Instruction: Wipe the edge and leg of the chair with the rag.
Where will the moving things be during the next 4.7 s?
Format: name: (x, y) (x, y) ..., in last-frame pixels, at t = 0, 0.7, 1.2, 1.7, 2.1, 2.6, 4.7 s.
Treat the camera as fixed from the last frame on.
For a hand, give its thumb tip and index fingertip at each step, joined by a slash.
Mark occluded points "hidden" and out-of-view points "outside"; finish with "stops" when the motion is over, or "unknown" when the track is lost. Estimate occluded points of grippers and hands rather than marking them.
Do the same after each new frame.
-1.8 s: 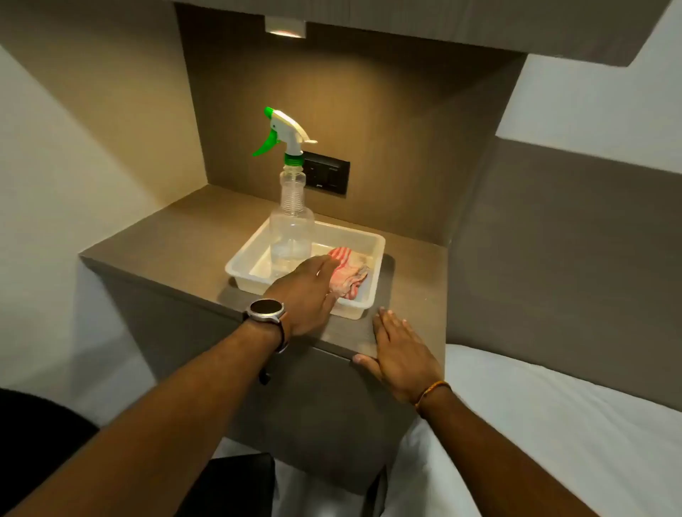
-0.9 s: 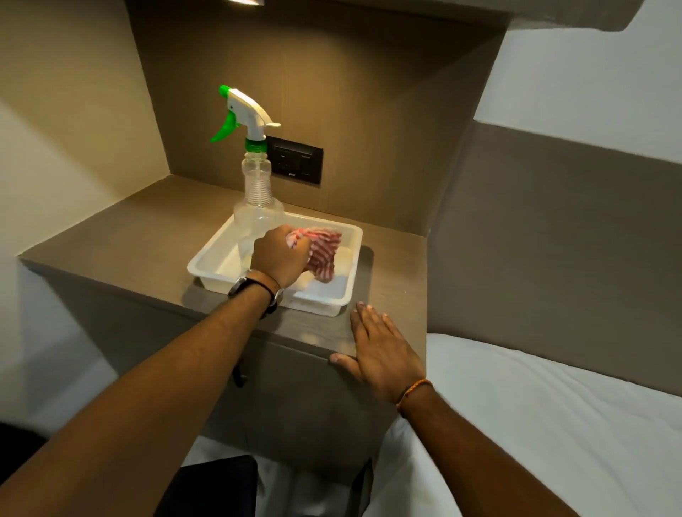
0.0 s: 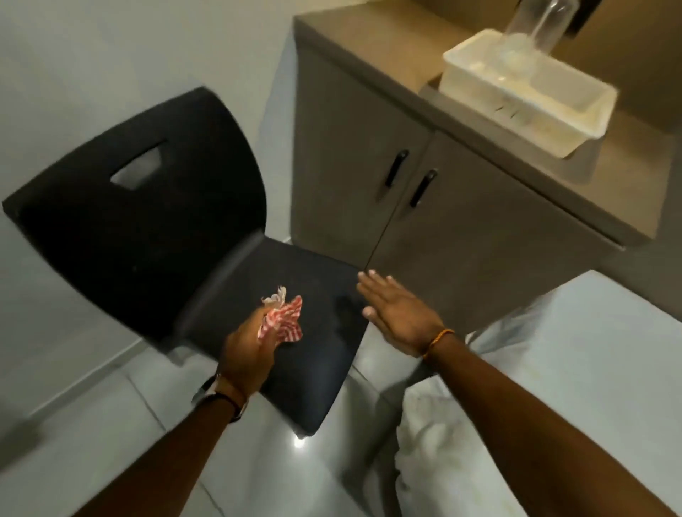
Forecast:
red and white checkered rag: (281, 318) (281, 451) (309, 439) (302, 431) (311, 436) (303, 430) (301, 432)
left hand: (276, 320)/(280, 306) (280, 464)/(283, 438) (309, 434)/(293, 413) (301, 430)/(298, 416) (309, 434)/(298, 415) (304, 432)/(308, 421) (300, 437)/(307, 426)
right hand: (365, 305)/(359, 277) (271, 395)/(256, 374) (273, 392)/(257, 369) stops

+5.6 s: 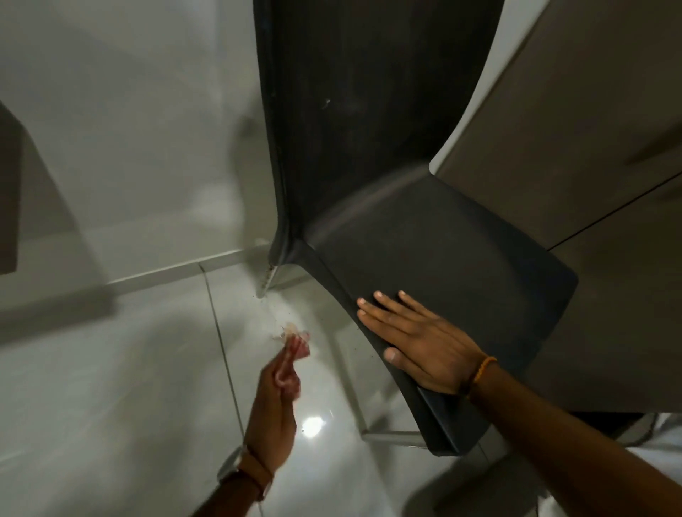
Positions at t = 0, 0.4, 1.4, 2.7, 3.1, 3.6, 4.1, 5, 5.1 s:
red and white checkered rag: (291, 362) (243, 270) (271, 273) (262, 284) (278, 256) (266, 284) (274, 256) (277, 262) (278, 261)
left hand: (301, 368)/(301, 349) (252, 288)/(244, 249) (274, 283)/(275, 265) (262, 294)/(264, 278) (286, 270)/(276, 246) (270, 285)/(274, 270) (285, 262)/(280, 244) (284, 265)/(279, 249) (286, 263)/(277, 243)
right hand: (386, 347)/(363, 309) (311, 291)/(295, 271) (318, 286)/(300, 282) (313, 279)/(295, 281) (318, 286)/(297, 281) (313, 278)/(297, 278) (314, 284)/(298, 280) stops

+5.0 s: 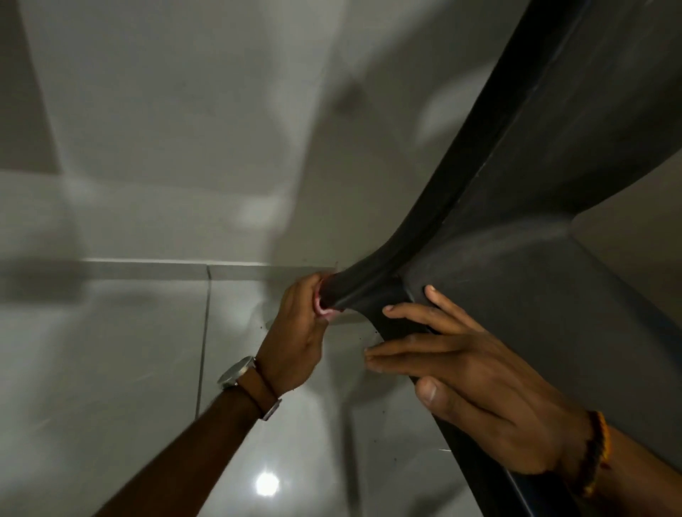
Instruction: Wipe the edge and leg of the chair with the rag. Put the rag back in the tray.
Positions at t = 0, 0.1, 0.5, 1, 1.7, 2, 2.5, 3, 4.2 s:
red and white checkered rag: (322, 300) (326, 299) (289, 318) (292, 312) (278, 322) (629, 419) hidden hidden hidden
left hand: (331, 306)/(329, 280) (339, 306)/(331, 272) (301, 316)/(303, 313) (294, 316)/(305, 306) (225, 301)/(269, 299) outside unknown
right hand: (414, 372)/(374, 355) (414, 373)/(373, 355) (415, 375)/(372, 356) (412, 373)/(370, 352) (490, 404)/(458, 308) outside unknown

